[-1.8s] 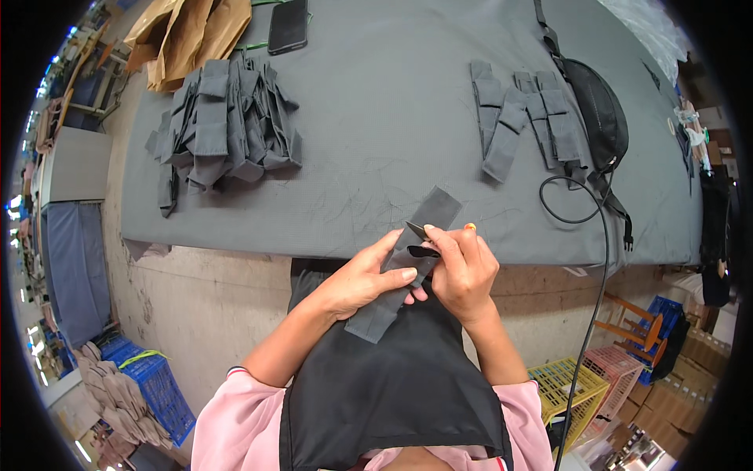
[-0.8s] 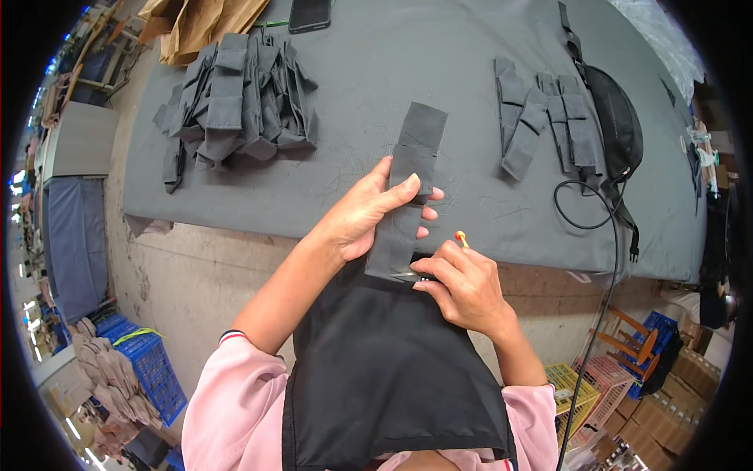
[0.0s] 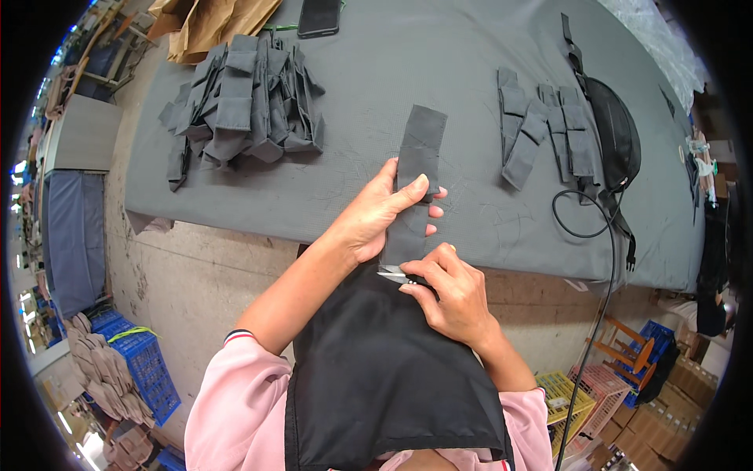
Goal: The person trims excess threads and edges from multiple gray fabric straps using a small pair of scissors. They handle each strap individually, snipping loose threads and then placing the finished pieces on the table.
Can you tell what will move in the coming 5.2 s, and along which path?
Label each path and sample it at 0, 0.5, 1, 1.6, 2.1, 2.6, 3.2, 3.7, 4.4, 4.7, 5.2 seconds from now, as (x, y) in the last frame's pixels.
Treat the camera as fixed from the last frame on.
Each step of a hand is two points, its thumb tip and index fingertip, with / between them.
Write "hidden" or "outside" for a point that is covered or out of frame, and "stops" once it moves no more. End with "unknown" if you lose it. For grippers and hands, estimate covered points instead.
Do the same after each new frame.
small black thread scissors: (405, 277) (445, 270) (398, 311) (453, 265) (437, 258) (430, 262) (422, 263) (449, 229) (473, 174) (464, 191) (487, 212)
gray fabric strap: (412, 191) (412, 188) (406, 183) (406, 185) (414, 193) (414, 193) (414, 196) (412, 223) (434, 243) (422, 244) (414, 254)
left hand: (428, 174)/(425, 165) (425, 173)/(424, 163) (419, 158)/(417, 157) (417, 155)/(413, 161) (430, 174)/(424, 169) (430, 176)/(428, 169) (421, 171)/(428, 185) (411, 244)/(402, 175) (450, 266)/(423, 246) (438, 237)/(411, 228) (433, 255)/(428, 210)
right hand: (407, 286)/(410, 270) (425, 277)/(437, 248) (412, 291)/(404, 282) (435, 265)/(446, 244) (439, 267)/(443, 250) (430, 271)/(438, 256) (422, 270)/(429, 257) (444, 231)/(441, 207) (458, 177)/(455, 183) (450, 193)/(444, 191) (459, 204)/(463, 205)

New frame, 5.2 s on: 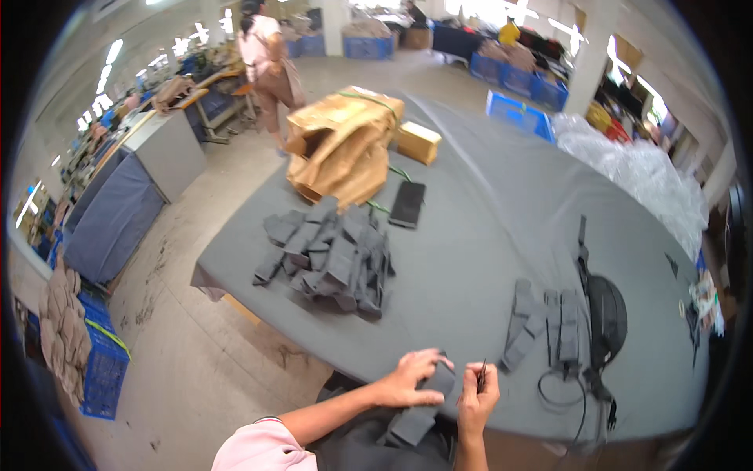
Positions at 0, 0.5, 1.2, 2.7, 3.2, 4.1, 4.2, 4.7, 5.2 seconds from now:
small black thread scissors: (481, 378) (461, 398) (454, 393) (447, 398) (459, 388) (424, 422) (423, 420) (479, 395) (470, 390)
gray fabric strap: (425, 400) (422, 386) (418, 389) (415, 397) (421, 397) (430, 378) (431, 379) (446, 375) (443, 375)
left hand: (438, 403)/(441, 374) (433, 383)/(437, 365) (429, 393)/(433, 374) (426, 367)/(437, 374) (438, 366)/(446, 365) (435, 336)/(448, 341) (437, 334)/(449, 338) (438, 336)/(437, 325) (448, 384)/(450, 371)
right hand: (463, 371)/(466, 372) (451, 396)/(464, 384) (451, 394)/(457, 384) (430, 397)/(446, 378) (443, 384)/(455, 372) (422, 416)/(422, 403) (420, 410)/(420, 403) (464, 386)/(463, 392) (458, 377)/(455, 386)

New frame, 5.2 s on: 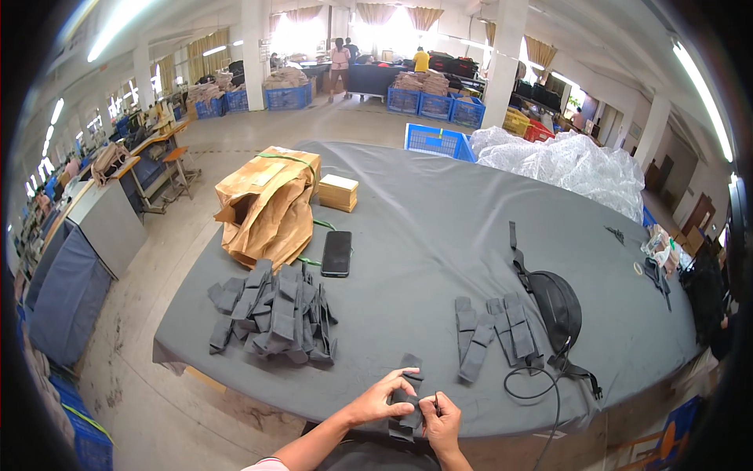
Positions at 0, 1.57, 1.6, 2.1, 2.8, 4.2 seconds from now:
small black thread scissors: (437, 407) (432, 405) (431, 404) (425, 405) (435, 399) (420, 425)
left hand: (413, 407)/(412, 396) (405, 404)/(391, 400) (406, 404)/(392, 400) (407, 406)/(395, 403) (400, 395)/(411, 401) (397, 398)/(379, 408)
right hand: (421, 399)/(422, 407) (424, 407)/(432, 392) (423, 406)/(430, 391) (418, 406)/(424, 392) (420, 394)/(427, 393) (419, 430)/(421, 419)

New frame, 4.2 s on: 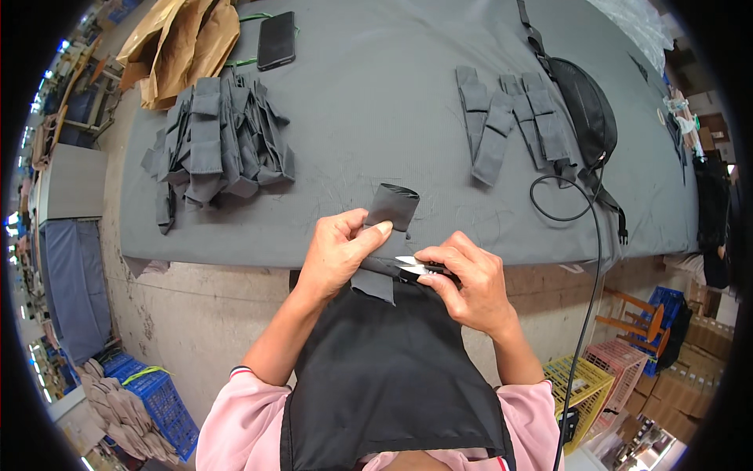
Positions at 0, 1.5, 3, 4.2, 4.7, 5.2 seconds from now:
small black thread scissors: (426, 268) (436, 278) (411, 276) hidden (434, 250) (442, 204)
gray fabric strap: (384, 243) (383, 240) (396, 245) (184, 129) stops
gray fabric strap: (493, 139) (493, 139) (493, 139) (486, 126) (417, 173) (410, 226)
left hand: (386, 224)/(361, 244) (383, 222)/(393, 222) (391, 231)/(397, 235) (152, 138)/(147, 119) (435, 198)/(413, 155) (408, 233)/(403, 183)
right hand: (424, 275)/(426, 259) (426, 280)/(434, 260) (410, 283)/(413, 264) (476, 151)/(498, 144) (427, 210)/(429, 196) (419, 218)/(423, 184)

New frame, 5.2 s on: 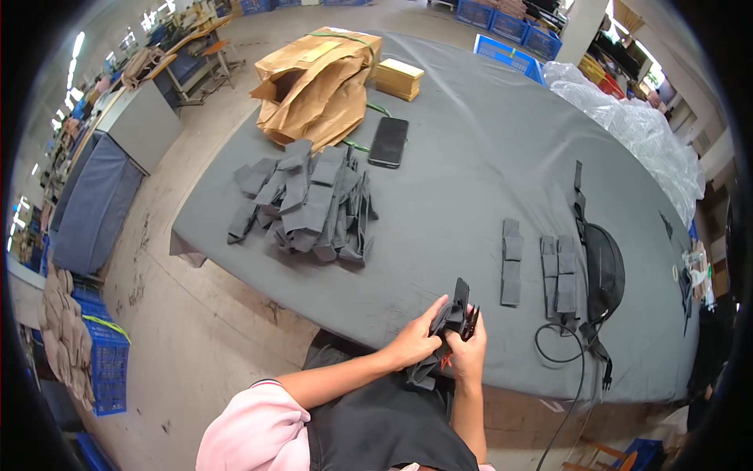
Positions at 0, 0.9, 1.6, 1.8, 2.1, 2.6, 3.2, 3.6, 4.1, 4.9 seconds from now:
small black thread scissors: (469, 324) (458, 339) (453, 343) (452, 341) (455, 348) (442, 357) (450, 363) (463, 344) (451, 358) (466, 352)
gray fabric strap: (442, 332) (424, 339) (424, 347) (424, 348) (421, 348) (415, 352) (434, 342) (445, 332) (450, 319) (436, 315)
left hand: (436, 338)/(446, 299) (431, 306)/(426, 325) (433, 313)/(429, 333) (432, 314)/(428, 333) (433, 312)/(427, 331) (436, 319)/(424, 341) (437, 323)/(435, 324) (422, 359)/(432, 328) (422, 346)/(429, 309) (421, 334)/(427, 314)
right hand: (449, 329)/(461, 305) (450, 346)/(461, 322) (452, 350)/(459, 331) (452, 350)/(458, 332) (457, 357)/(460, 344) (446, 365)/(450, 355) (428, 365)/(438, 341) (446, 340)/(453, 342) (454, 368)/(460, 355) (463, 359)/(469, 342)

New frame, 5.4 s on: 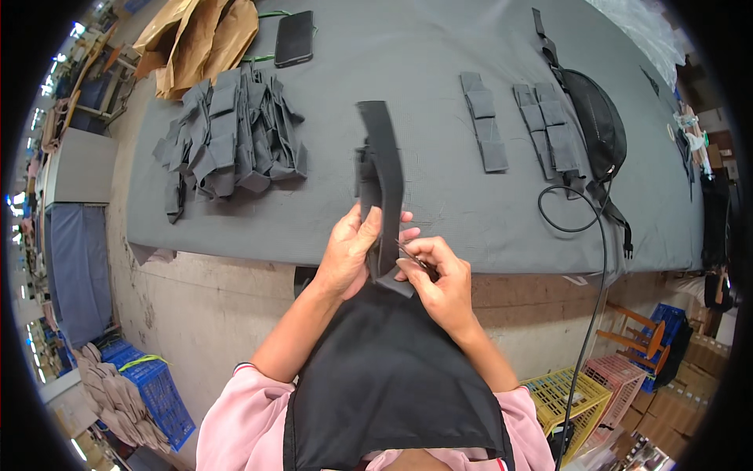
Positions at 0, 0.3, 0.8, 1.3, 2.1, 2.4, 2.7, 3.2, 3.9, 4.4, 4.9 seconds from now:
small black thread scissors: (421, 265) (414, 269) (398, 275) (402, 279) (399, 253) (437, 263) (432, 253) (422, 259) (398, 270) (410, 275) (402, 268)
gray fabric strap: (382, 200) (369, 195) (367, 197) (369, 202) (384, 206) (377, 202) (378, 207) (381, 215) (394, 234) (393, 235) (389, 219)
left hand: (367, 203)/(397, 204) (341, 190)/(394, 196) (336, 189)/(387, 193) (339, 189)/(383, 192) (358, 204)/(395, 204) (347, 200)/(388, 204) (345, 204)/(382, 206) (354, 206)/(379, 210) (394, 231)/(429, 231) (391, 234)/(424, 233) (365, 208)/(372, 227)
right hand: (400, 261)/(407, 251) (402, 273)/(416, 255) (398, 281)/(403, 265) (402, 283)/(406, 270) (405, 260)/(409, 245) (427, 268)/(435, 251) (423, 261)/(429, 241) (427, 268)/(432, 256) (392, 276)/(398, 257) (399, 278)/(407, 260) (411, 276)/(412, 262)

